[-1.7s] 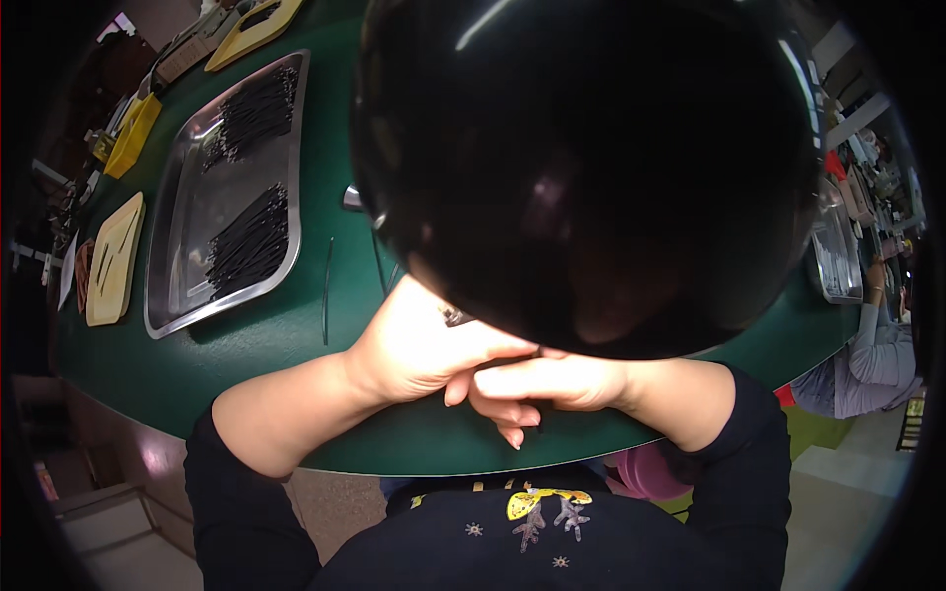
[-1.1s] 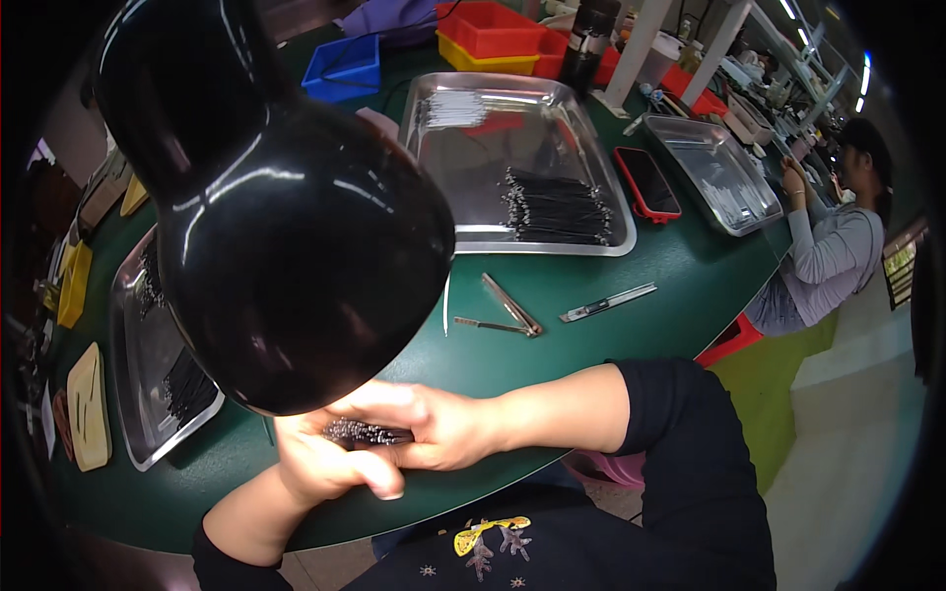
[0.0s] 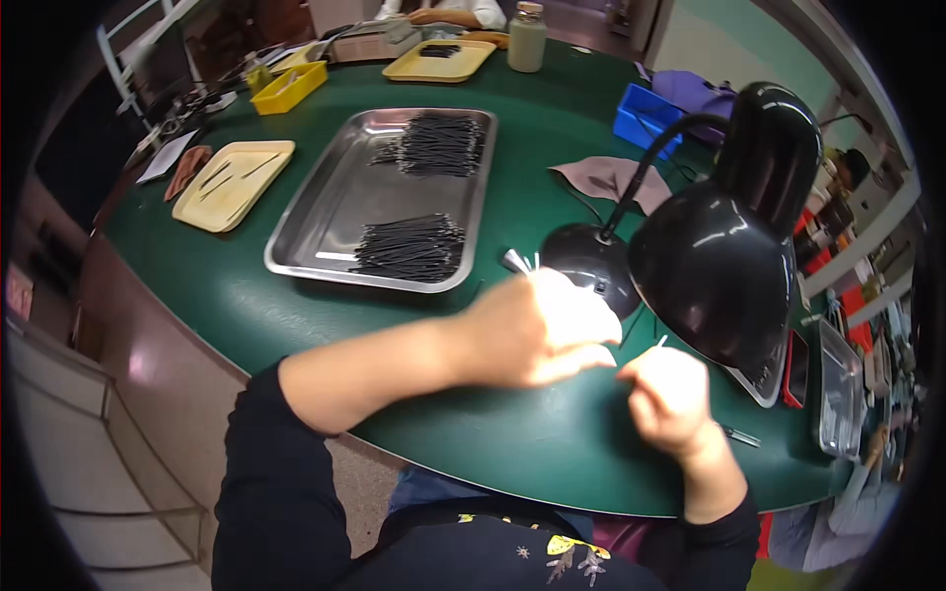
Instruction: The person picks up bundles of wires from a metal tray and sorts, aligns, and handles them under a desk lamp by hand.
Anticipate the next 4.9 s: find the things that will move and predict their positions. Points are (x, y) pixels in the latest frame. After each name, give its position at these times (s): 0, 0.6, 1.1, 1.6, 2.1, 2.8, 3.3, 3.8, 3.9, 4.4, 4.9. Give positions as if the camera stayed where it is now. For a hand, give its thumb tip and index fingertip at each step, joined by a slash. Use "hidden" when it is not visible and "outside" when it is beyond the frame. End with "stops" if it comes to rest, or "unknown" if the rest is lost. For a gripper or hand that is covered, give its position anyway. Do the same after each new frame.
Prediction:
bundle of black wires: (409, 248) (416, 251) (416, 252) (412, 230) (398, 253) (377, 181) (547, 385) (568, 385) (572, 385) (587, 384) (580, 411)
left hand: (595, 363)/(605, 340) (395, 287)/(423, 213) (393, 275)/(417, 226) (396, 255)/(402, 220) (388, 278)/(404, 244) (395, 209)/(397, 192) (583, 412)/(593, 367) (600, 428)/(621, 414) (603, 427)/(623, 414) (608, 406)/(606, 389) (604, 397)/(619, 363)
right hand: (639, 383)/(627, 370) (588, 420)/(573, 409) unknown

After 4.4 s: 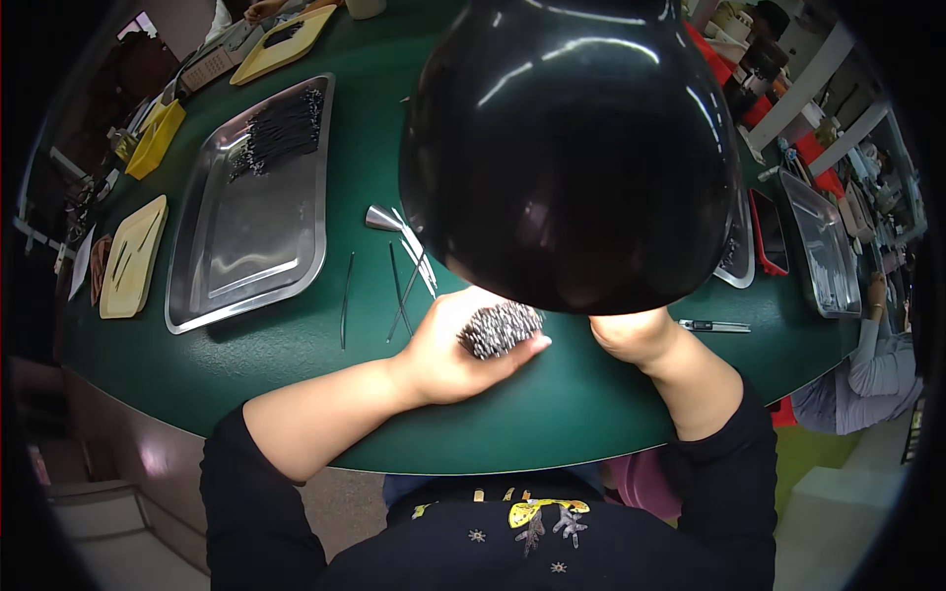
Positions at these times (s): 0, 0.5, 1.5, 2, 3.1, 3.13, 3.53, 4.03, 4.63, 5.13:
bundle of black wires: (500, 331) (481, 380) (476, 398) (469, 402) (471, 390) (471, 390) (473, 400) (477, 397) (471, 403) (480, 402)
left hand: (540, 344)/(532, 325) (516, 345)/(527, 296) (492, 339)/(502, 337) (481, 328)/(497, 343) (484, 315)/(501, 312) (482, 315)/(500, 312) (483, 341)/(492, 324) (494, 341)/(489, 338) (473, 327)/(475, 320) (489, 335)/(513, 328)
right hand: (575, 271)/(567, 280) (566, 315)/(546, 268) (545, 307)/(545, 305) (557, 293)/(553, 279) (564, 259)/(543, 266) (559, 265)/(540, 273) (536, 286)/(522, 297) (592, 249)/(556, 272) (561, 277)/(558, 262) (585, 255)/(562, 279)

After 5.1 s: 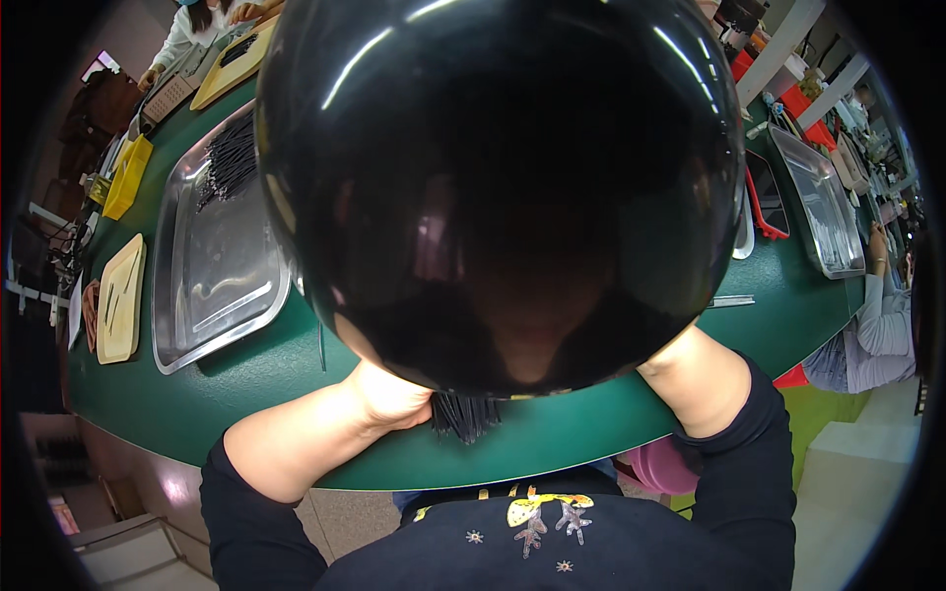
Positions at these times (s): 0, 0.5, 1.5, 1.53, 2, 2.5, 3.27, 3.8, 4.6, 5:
left hand: (467, 341)/(493, 330) (468, 332)/(497, 333) (472, 341)/(477, 340) (472, 343)/(476, 341) (473, 340)/(490, 332) (461, 339)/(475, 337) (487, 345)/(505, 337) (477, 352)/(488, 339) (469, 350)/(458, 352) (471, 348)/(482, 320)
right hand: (558, 247)/(536, 277) (527, 297)/(515, 310) (510, 301)/(521, 287) (516, 293)/(528, 279) (521, 305)/(506, 319) (514, 261)/(510, 288) (508, 328)/(501, 314) (520, 280)/(503, 312) (527, 277)/(511, 293) (514, 321)/(508, 329)

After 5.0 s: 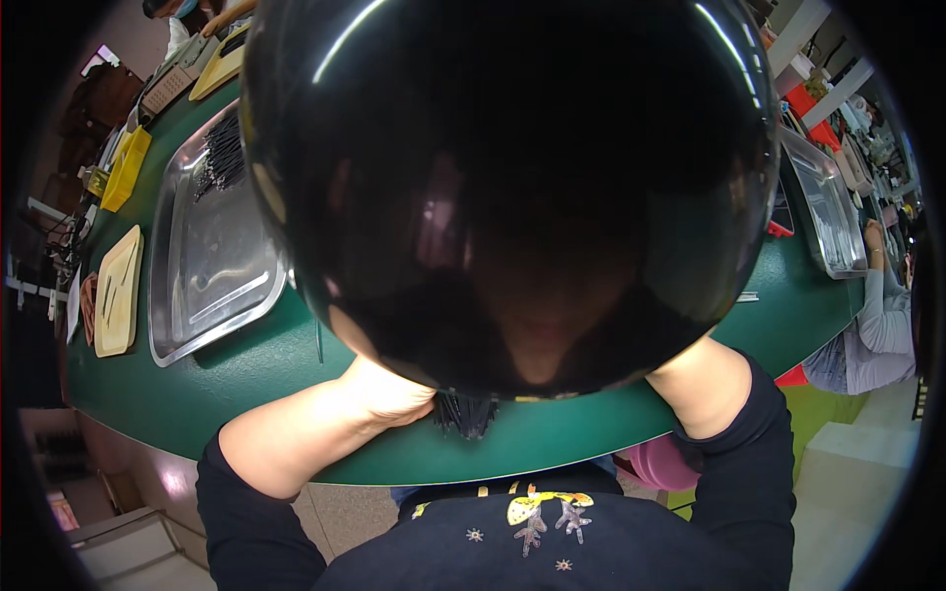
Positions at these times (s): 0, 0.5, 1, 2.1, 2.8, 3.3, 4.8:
bundle of black wires: (466, 412) (462, 410) (451, 387) (457, 417) (457, 410) (457, 408) (447, 393)
left hand: (464, 340)/(475, 312) (463, 346)/(480, 345) (487, 367)/(503, 353) (447, 333)/(465, 320) (456, 334)/(476, 339) (480, 343)/(481, 340) (459, 318)/(445, 316)
right hand: (506, 312)/(501, 321) (539, 251)/(510, 282) (517, 240)/(500, 272) (503, 301)/(500, 315) (541, 241)/(519, 280) (528, 282)/(518, 269) (522, 263)/(508, 242)

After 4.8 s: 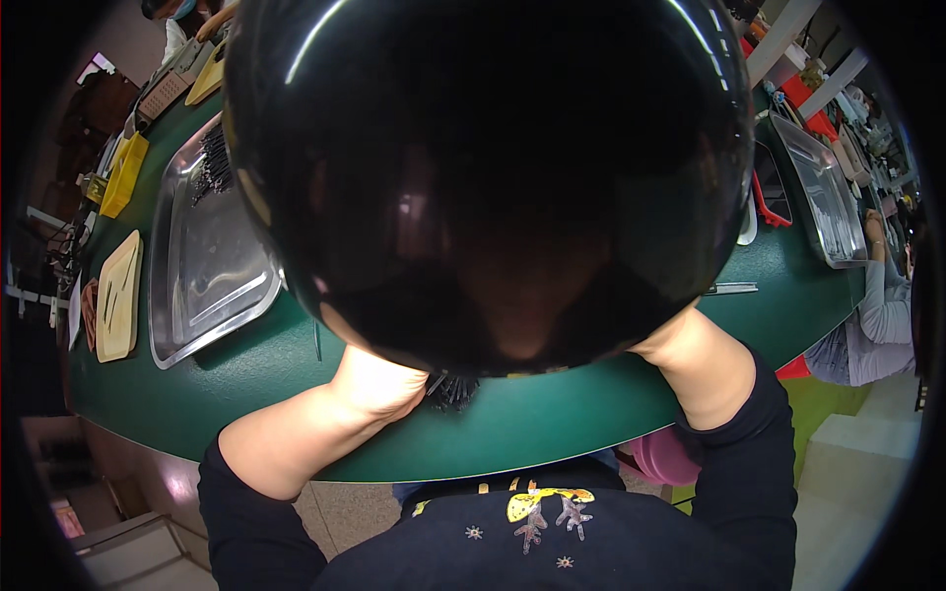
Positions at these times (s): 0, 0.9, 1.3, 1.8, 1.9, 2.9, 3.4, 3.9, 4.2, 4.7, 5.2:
bundle of black wires: (451, 389) (459, 400) (454, 410) (457, 404) (459, 405) (455, 407) (458, 400) (450, 405) (458, 402) stops
left hand: (464, 313)/(449, 310) (463, 310)/(464, 311) (458, 330)/(477, 298) (473, 333)/(464, 323) (472, 331)/(467, 318) (471, 325)/(476, 298) (485, 342)/(471, 324) (451, 315)/(450, 301) (474, 343)/(482, 314) (472, 335)/(473, 310) (475, 326)/(483, 291)
right hand: (528, 256)/(513, 234) (524, 238)/(499, 235) (496, 292)/(483, 304) (560, 200)/(503, 229) (560, 196)/(506, 234) (503, 271)/(494, 294) (509, 271)/(495, 262) (510, 246)/(488, 267) (489, 293)/(488, 306) (561, 210)/(506, 242) (515, 273)/(501, 304)

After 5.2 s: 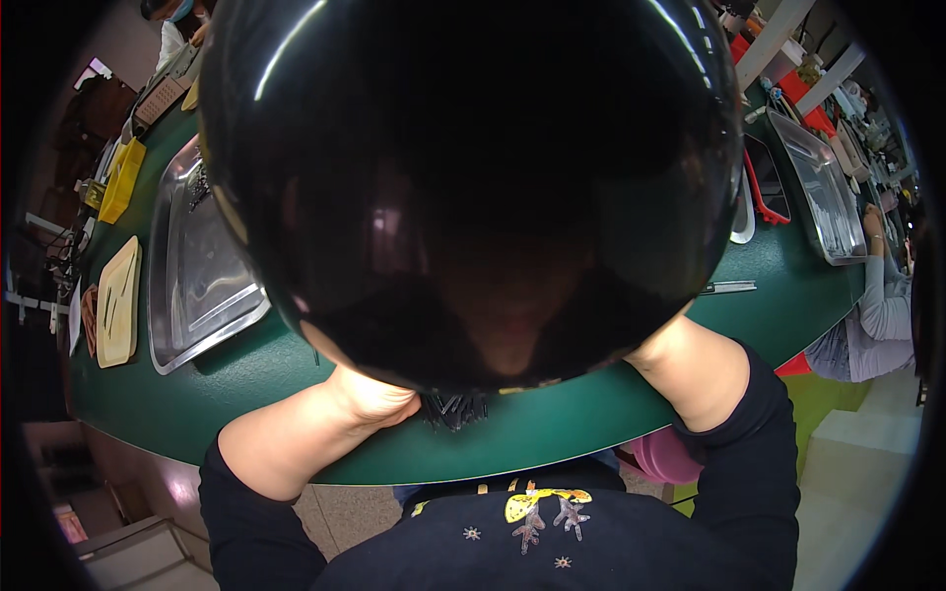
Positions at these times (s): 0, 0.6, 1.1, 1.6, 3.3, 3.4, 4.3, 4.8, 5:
bundle of black wires: (454, 406) (439, 382) (453, 400) (450, 405) hidden hidden (459, 411) (449, 403) (449, 408)
left hand: (468, 330)/(476, 295) (483, 358)/(487, 346) (475, 336)/(485, 310) (475, 344)/(480, 321) (476, 347)/(472, 332) (479, 351)/(481, 340) (484, 351)/(491, 322) (454, 333)/(461, 301) (447, 328)/(454, 289)
right hand: (504, 278)/(492, 308) (502, 256)/(487, 253) (486, 268)/(486, 292) (492, 253)/(488, 293) (495, 260)/(494, 259) (487, 271)/(487, 268) (493, 296)/(492, 303) (522, 221)/(484, 232) (508, 265)/(476, 287)

